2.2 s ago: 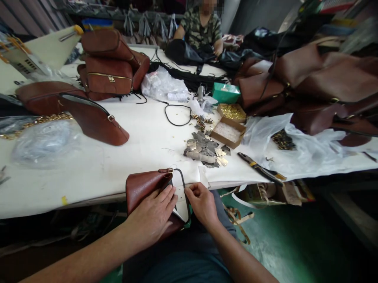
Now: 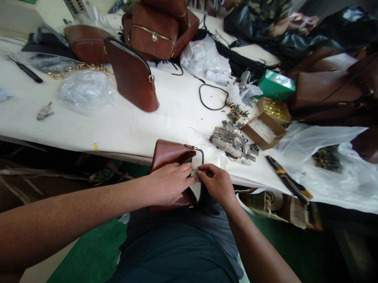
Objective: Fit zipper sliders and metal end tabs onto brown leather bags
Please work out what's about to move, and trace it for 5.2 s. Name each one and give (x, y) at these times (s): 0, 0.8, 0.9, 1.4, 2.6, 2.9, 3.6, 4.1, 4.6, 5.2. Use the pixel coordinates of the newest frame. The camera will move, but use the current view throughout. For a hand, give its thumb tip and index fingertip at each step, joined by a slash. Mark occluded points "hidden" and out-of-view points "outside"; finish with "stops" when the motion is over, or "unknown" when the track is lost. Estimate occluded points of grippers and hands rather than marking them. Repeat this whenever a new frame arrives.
brown leather bag with pale lining: (172, 169) (173, 169) (173, 169) (173, 170) (174, 170) (174, 170) (173, 171) (179, 157) (180, 159) (176, 172)
gray-handled pressing tool: (226, 147) (226, 147) (226, 147) (226, 147) (226, 147) (226, 147) (226, 147) (226, 142) (235, 149) (212, 160)
left hand: (187, 191)/(196, 178) (188, 190)/(196, 179) (188, 190)/(196, 179) (190, 192)/(196, 179) (188, 190)/(196, 176) (188, 190)/(196, 176) (188, 190)/(196, 178) (193, 184)/(195, 180) (188, 190)/(195, 184) (188, 190)/(199, 177)
right hand: (198, 171)/(197, 169) (201, 176)/(200, 171) (202, 176)/(201, 172) (201, 176)/(201, 171) (201, 174)/(199, 168) (200, 174)/(198, 169) (201, 175)/(201, 166) (224, 147)/(226, 139) (243, 138)/(233, 135) (224, 140)/(222, 153)

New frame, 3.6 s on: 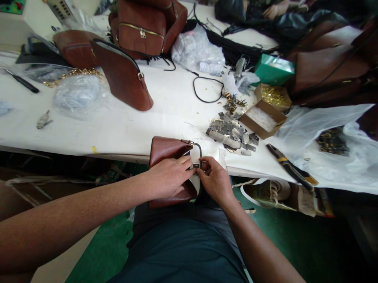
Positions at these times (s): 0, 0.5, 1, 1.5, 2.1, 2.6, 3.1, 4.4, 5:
brown leather bag with pale lining: (171, 167) (176, 152) (176, 155) (174, 168) (172, 167) (172, 167) (172, 166) (207, 201) (217, 201)
gray-handled pressing tool: (224, 140) (224, 133) (233, 140) (209, 153) (209, 161) (210, 163) (214, 163) (212, 182) (209, 160)
right hand: (200, 169)/(199, 160) (221, 139)/(222, 130) (237, 127)/(228, 125) (216, 130)/(216, 144) (205, 152)/(208, 164) (202, 154)/(207, 166) (201, 155)/(206, 166) (219, 194)/(219, 197) (203, 147)/(205, 155)

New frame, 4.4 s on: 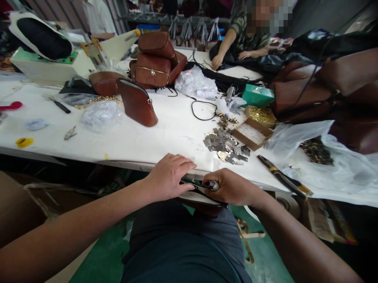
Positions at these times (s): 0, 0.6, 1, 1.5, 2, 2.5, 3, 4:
brown leather bag with pale lining: (198, 198) (206, 197) (203, 192) (204, 192) (206, 193) (207, 193) (209, 193) (189, 198)
gray-handled pressing tool: (204, 184) (204, 162) (203, 166) (204, 164) (202, 163) (201, 161) (197, 147) (189, 122)
left hand: (193, 185)/(194, 172) (192, 181)/(188, 191) (188, 175)/(186, 183) (194, 177)/(190, 180) (196, 175)/(189, 180) (195, 175)/(190, 179) (195, 175)/(190, 180) (185, 181)/(183, 180)
right hand: (208, 192)/(209, 195) (190, 148)/(194, 156) (195, 149)/(196, 155) (192, 147)/(194, 154) stops

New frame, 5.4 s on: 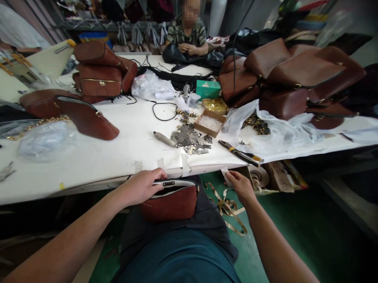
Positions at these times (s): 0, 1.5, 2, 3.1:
brown leather bag with pale lining: (169, 201) (155, 206) (162, 212) (176, 211)
white tape strip: (226, 175) (208, 189) (233, 196) hidden
left hand: (164, 186)/(168, 180) (167, 184)/(165, 182) (172, 193)/(171, 195) (170, 195)/(169, 197)
right hand: (225, 173)/(225, 174) (171, 183)/(172, 186) (176, 199)/(178, 199) (225, 167)/(224, 177)

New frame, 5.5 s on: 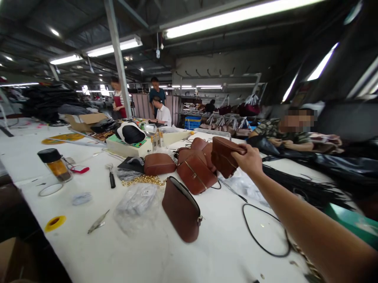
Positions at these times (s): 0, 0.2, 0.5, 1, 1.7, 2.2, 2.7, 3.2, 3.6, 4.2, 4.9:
brown leather bag with front zipper: (227, 156) (251, 171) outside outside outside outside stops
right hand: (232, 154)/(237, 147) (287, 181)/(280, 178) outside unknown

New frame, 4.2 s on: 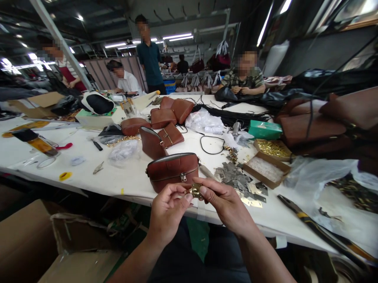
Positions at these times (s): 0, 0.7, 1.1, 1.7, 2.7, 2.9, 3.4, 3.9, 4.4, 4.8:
gold metal clasp: (197, 191) (194, 184) (177, 169) (176, 166) (178, 171) (177, 172) (173, 173) (178, 170) (176, 167) (177, 167)
left hand: (190, 195)/(184, 193) (181, 190)/(179, 180) (164, 167)/(169, 160) (168, 168)/(175, 167) (169, 166)/(179, 159) (172, 168)/(179, 163) (172, 166)/(177, 169) (169, 164)/(174, 158) (169, 166)/(176, 163) (169, 167)/(175, 165)
right hand: (201, 188)/(193, 180) (196, 183)/(196, 187) (178, 171)/(178, 173) (177, 169)/(176, 171) (178, 172)/(177, 173) (177, 174)/(177, 175) (173, 174)/(173, 177) (180, 172)/(179, 174) (178, 169)/(177, 172) (178, 167)/(178, 172)

